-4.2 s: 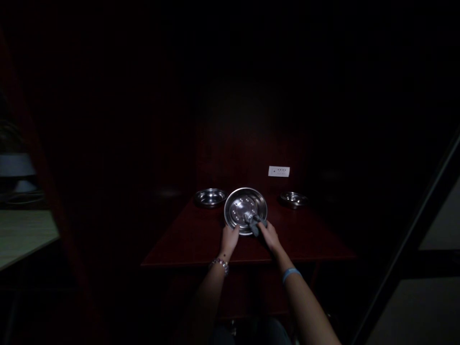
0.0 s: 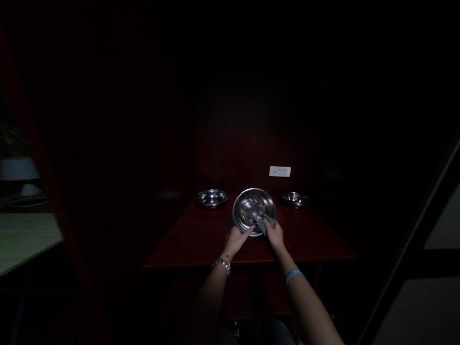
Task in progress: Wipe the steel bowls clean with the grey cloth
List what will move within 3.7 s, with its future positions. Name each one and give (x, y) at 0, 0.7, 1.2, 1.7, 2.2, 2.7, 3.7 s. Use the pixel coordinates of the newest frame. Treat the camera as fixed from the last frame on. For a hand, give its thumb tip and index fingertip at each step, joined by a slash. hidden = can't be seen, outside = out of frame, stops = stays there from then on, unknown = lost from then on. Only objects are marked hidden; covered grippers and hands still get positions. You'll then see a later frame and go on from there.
left hand: (252, 227)/(248, 219) (252, 229)/(251, 225) (246, 227)/(249, 224) (235, 218)/(238, 216) (247, 220)/(240, 213) (245, 226)/(242, 216) (245, 221)/(238, 213)

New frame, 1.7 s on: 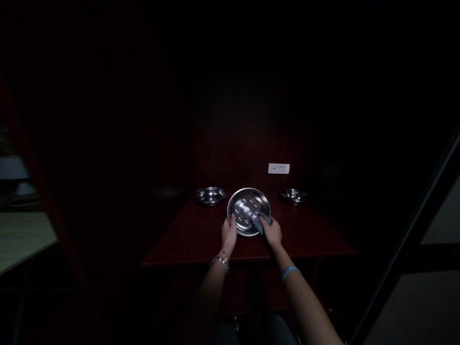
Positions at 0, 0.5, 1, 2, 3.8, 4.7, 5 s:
left hand: (234, 215)/(237, 213) (246, 218)/(239, 210) (244, 223)/(241, 213) (244, 219)/(236, 210) (250, 224)/(238, 214) (244, 222)/(236, 210) (241, 220)/(232, 208)

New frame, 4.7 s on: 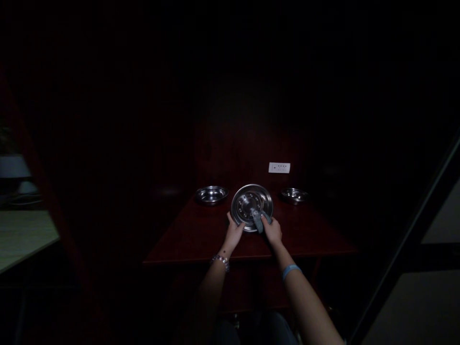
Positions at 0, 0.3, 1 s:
left hand: (245, 222)/(237, 210) (241, 219)/(233, 207) (233, 213)/(233, 208)

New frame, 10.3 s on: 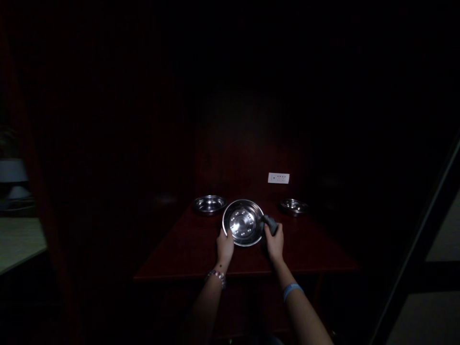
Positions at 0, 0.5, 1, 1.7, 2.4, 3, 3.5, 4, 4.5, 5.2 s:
steel bowl: (244, 222) (246, 223) (249, 225) (255, 225) stops
grey cloth: (270, 223) (255, 227) (249, 225) (255, 222) (250, 230) (248, 236) (253, 235) (249, 236) (259, 231) (263, 219)
left hand: (229, 230)/(231, 225) (232, 230)/(233, 225) (234, 230)/(235, 225) (242, 230)/(242, 228) stops
right hand: (267, 225)/(270, 224) (257, 230)/(259, 224) (250, 233)/(250, 220) (248, 235)/(256, 218) (248, 238)/(244, 223) (250, 235)/(249, 238) (258, 229)/(258, 235) (251, 234)/(250, 239) (257, 230)/(256, 236) (257, 230)/(263, 219)

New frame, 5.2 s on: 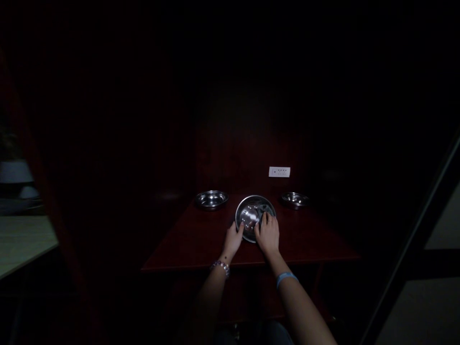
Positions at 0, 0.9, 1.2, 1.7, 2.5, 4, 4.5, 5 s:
grey cloth: (264, 213) (255, 213) (250, 220) (252, 231) (255, 231) (250, 223) (251, 231) (250, 231)
right hand: (258, 224)/(263, 213) (248, 231)/(252, 213) (248, 233)/(245, 218) (250, 231)/(249, 230) (257, 225)/(257, 228) (247, 233)/(244, 221) (249, 230)/(247, 230) (253, 226)/(254, 231)

